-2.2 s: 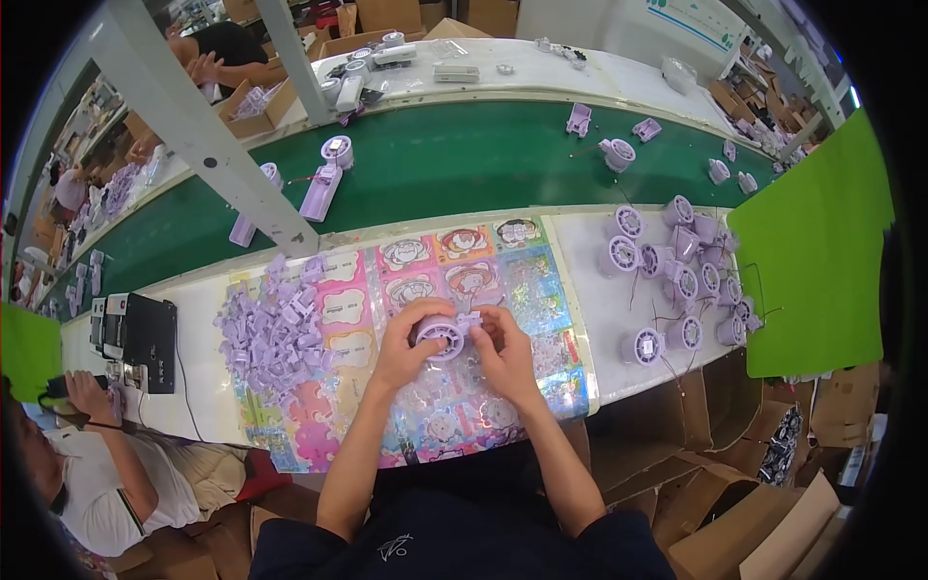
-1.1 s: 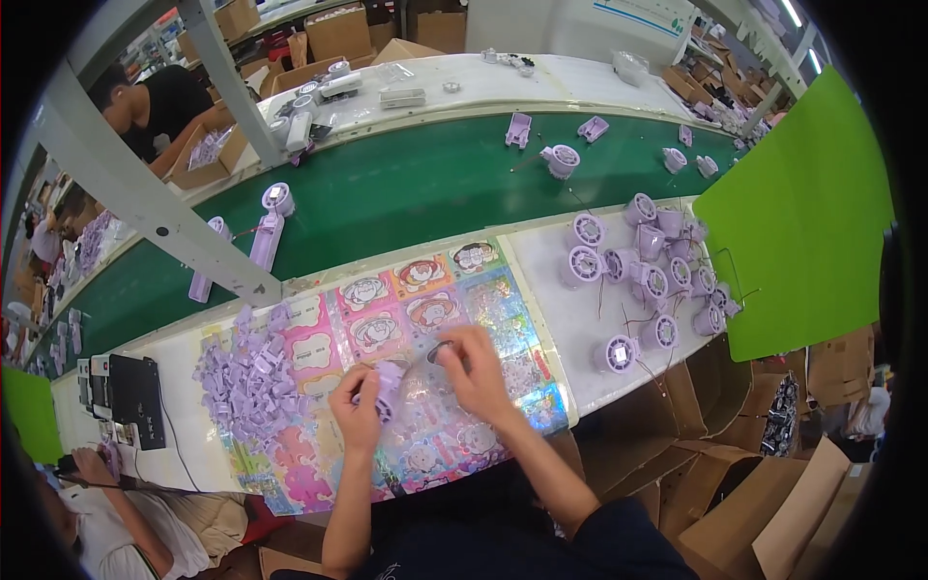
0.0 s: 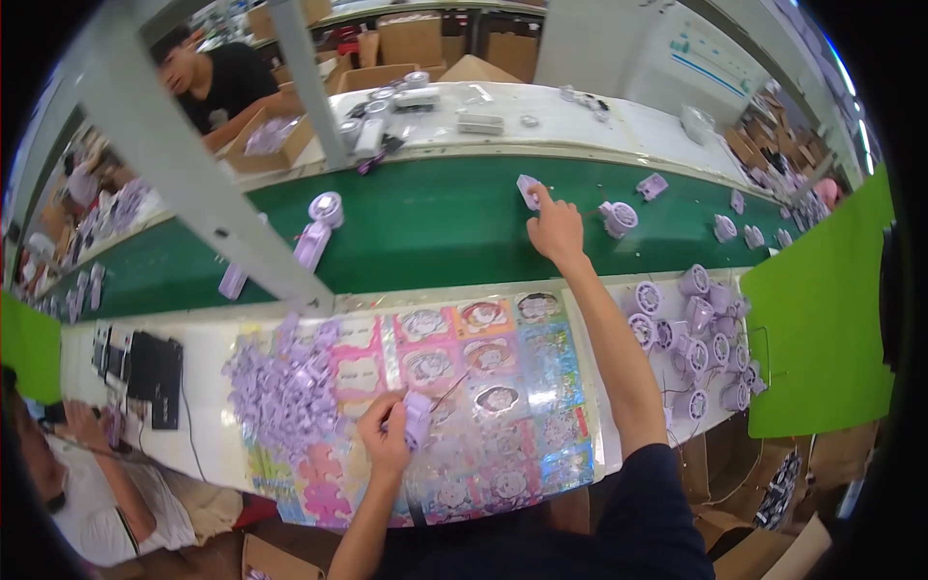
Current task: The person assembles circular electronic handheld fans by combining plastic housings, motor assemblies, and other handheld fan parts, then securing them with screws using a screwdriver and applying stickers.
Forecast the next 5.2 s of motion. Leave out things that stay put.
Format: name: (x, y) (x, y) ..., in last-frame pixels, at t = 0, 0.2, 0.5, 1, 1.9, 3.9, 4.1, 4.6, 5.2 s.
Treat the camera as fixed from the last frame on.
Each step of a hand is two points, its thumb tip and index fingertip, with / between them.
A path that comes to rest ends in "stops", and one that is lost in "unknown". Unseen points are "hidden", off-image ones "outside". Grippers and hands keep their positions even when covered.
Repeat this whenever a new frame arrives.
round purple fan head with wires: (416, 420) (400, 440) (376, 474) (544, 453) (523, 475) (457, 212) (433, 223) stops
purple fan handle shell: (529, 191) (446, 271) (426, 397) (470, 433) (477, 471) (446, 261) (417, 278) stops
small purple hinge bracket: (419, 399) (413, 417) (386, 446) (567, 431) (492, 468) (451, 235) (426, 250) stops
small purple hinge bracket: hidden hidden hidden hidden hidden hidden hidden (329, 340) (464, 250)
left hand: (401, 403)/(405, 403) (403, 401)/(408, 399) (392, 410)/(405, 418) (466, 398)/(492, 341) (478, 438)/(484, 404) (452, 239)/(427, 220) (449, 293)/(438, 281) (466, 336)/(464, 329) (472, 338)/(466, 321)
right hand: (539, 222)/(531, 194) (492, 301)/(473, 274) (493, 418)/(465, 395) (529, 423)/(556, 386) (518, 441)/(518, 409) (530, 366)/(534, 358) (538, 366)/(541, 358) (353, 356)/(339, 340) (473, 267)/(473, 249)

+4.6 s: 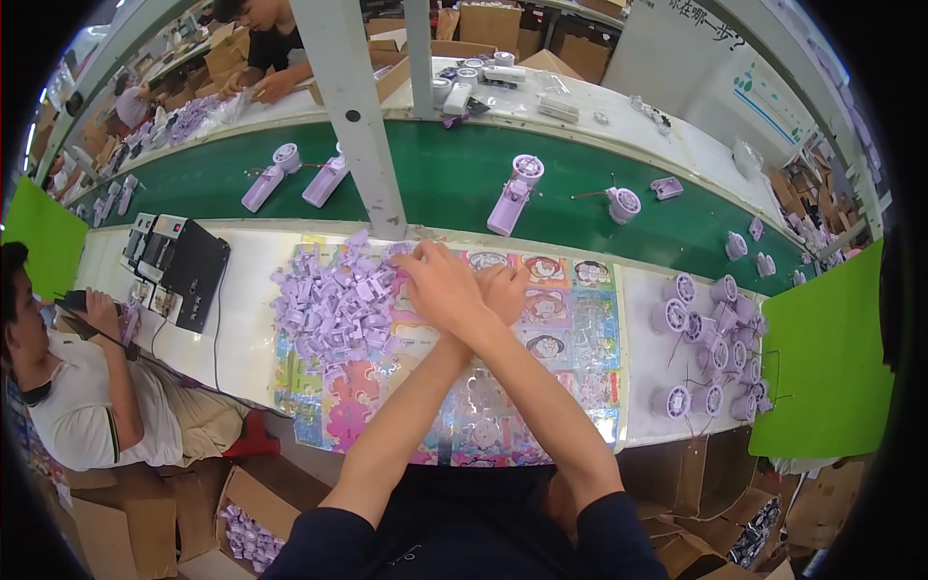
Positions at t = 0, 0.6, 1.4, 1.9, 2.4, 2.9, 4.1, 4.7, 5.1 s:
round purple fan head with wires: (624, 204) (624, 204) (564, 263) (486, 345) (481, 355) (476, 347) (473, 326) (481, 328) (473, 331)
purple fan handle shell: (667, 188) (667, 188) (667, 188) (667, 188) (667, 188) (667, 188) (667, 188) (587, 183) (513, 296)
small purple hinge bracket: (394, 261) (537, 207) (566, 235) (565, 313) (517, 349) (510, 332) (474, 304) (484, 310) (473, 308)
left hand: (521, 288)/(521, 280) (524, 292)/(522, 275) (529, 302)/(527, 276) (483, 332)/(490, 308) (465, 323)/(493, 326) (454, 318)/(486, 322) (460, 312)/(461, 316) (467, 318)/(467, 314) (455, 309)/(461, 320)
right hand: (414, 281)/(405, 263) (542, 224)/(545, 208) (548, 276)/(573, 237) (558, 322)/(559, 306) (512, 366)/(497, 331) (504, 346)/(500, 313) (549, 258)/(550, 244) (593, 217)/(591, 207) (542, 329)/(529, 309)

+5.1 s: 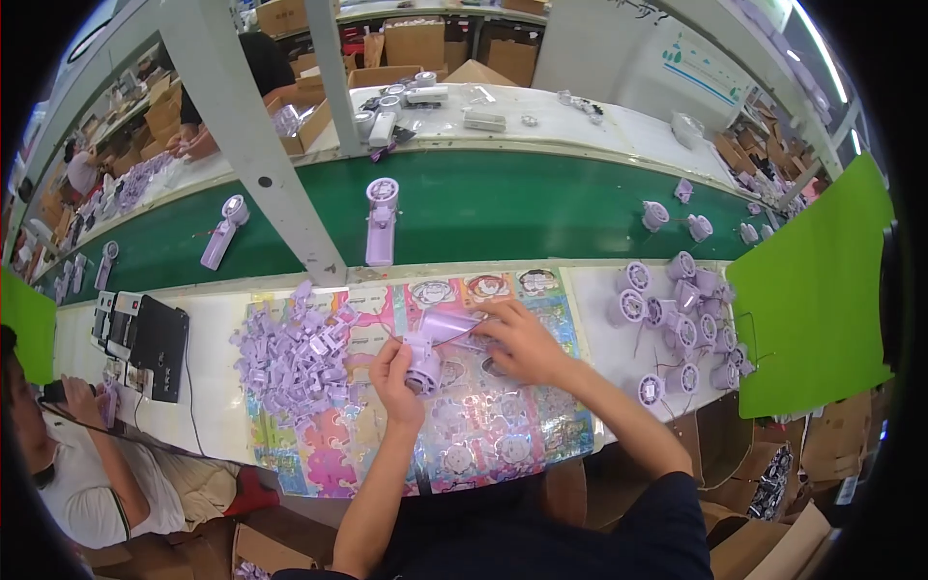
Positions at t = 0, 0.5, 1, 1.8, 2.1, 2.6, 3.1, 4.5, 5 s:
round purple fan head with wires: (420, 365) (551, 361) (529, 368) (526, 363) (511, 253) (457, 180) (421, 181) stops
purple fan handle shell: (450, 326) (464, 352) (475, 373) (474, 362) (467, 280) (435, 222) (420, 218) stops
small purple hinge bracket: (418, 342) (540, 348) (489, 363) (489, 357) (479, 269) (439, 201) (426, 197) stops
left hand: (402, 345)/(411, 354) (482, 358)/(468, 298) (463, 390)/(467, 346) (485, 374)/(484, 346) (482, 280)/(477, 272) (443, 204)/(433, 205) (402, 242)/(390, 230) (376, 429)/(373, 410) (367, 407)/(354, 402)
right hand: (494, 347)/(476, 330) (523, 373)/(540, 328) (505, 383)/(524, 331) (517, 371)/(527, 326) (538, 347)/(547, 336) (540, 348)/(543, 344) (540, 344)/(545, 342) (552, 340)/(555, 338) (552, 339)/(555, 339)

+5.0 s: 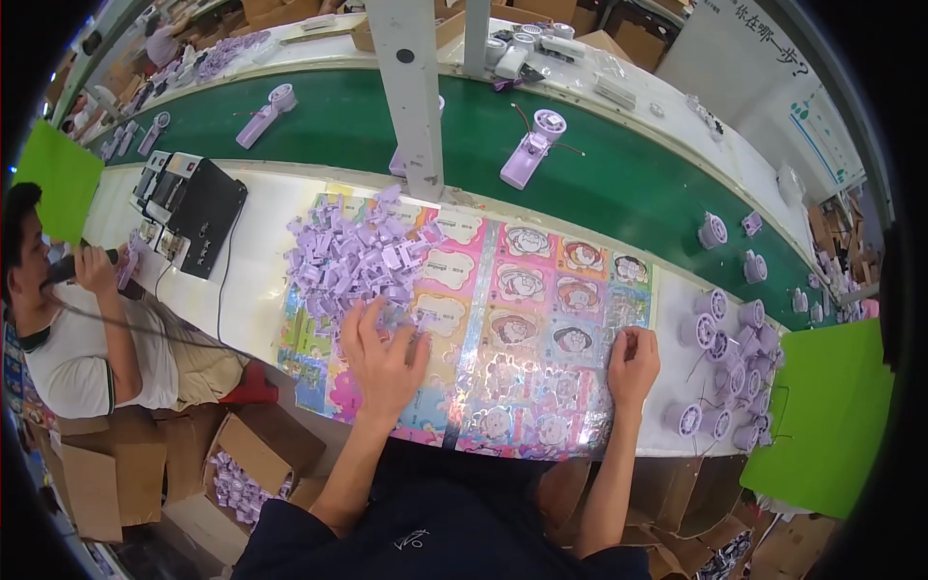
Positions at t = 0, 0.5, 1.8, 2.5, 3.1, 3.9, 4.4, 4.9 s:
small purple hinge bracket: (392, 315) (470, 345) (503, 343) (493, 346) stops
left hand: (421, 337)/(410, 328) (461, 355)/(458, 345) (493, 366)/(498, 326) (492, 364)/(497, 325) stops
right hand: (624, 334)/(626, 335) (605, 337)/(610, 329) (514, 362)/(518, 330) (508, 364)/(508, 335) stops

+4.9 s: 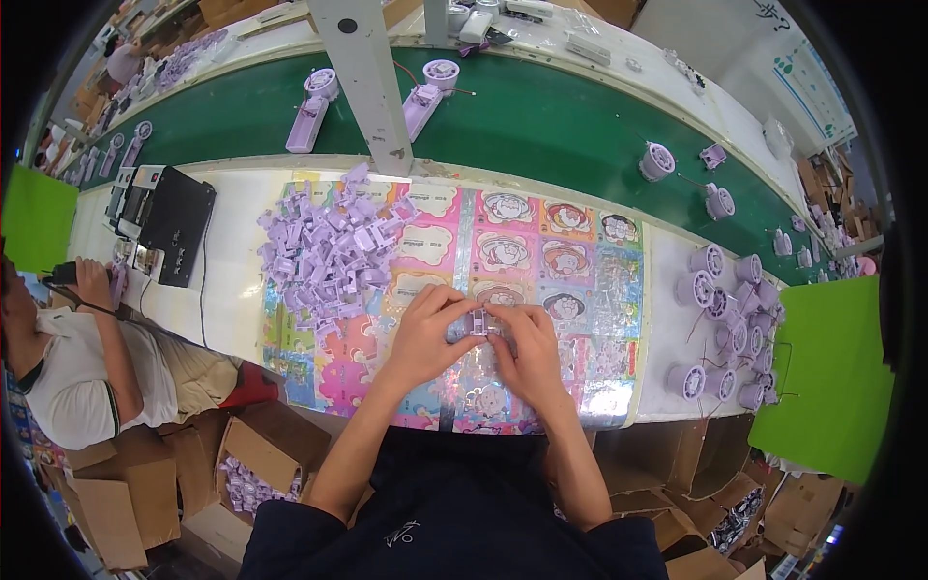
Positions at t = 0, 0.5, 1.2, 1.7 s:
small purple hinge bracket: (477, 322) (477, 323) (519, 299) (604, 257)
left hand: (477, 341)/(476, 302) (478, 339)/(478, 302) (437, 309)/(439, 286) (591, 220)/(603, 184)
right hand: (495, 338)/(493, 306) (496, 338)/(493, 306) (520, 308)/(518, 277) (604, 265)/(613, 247)

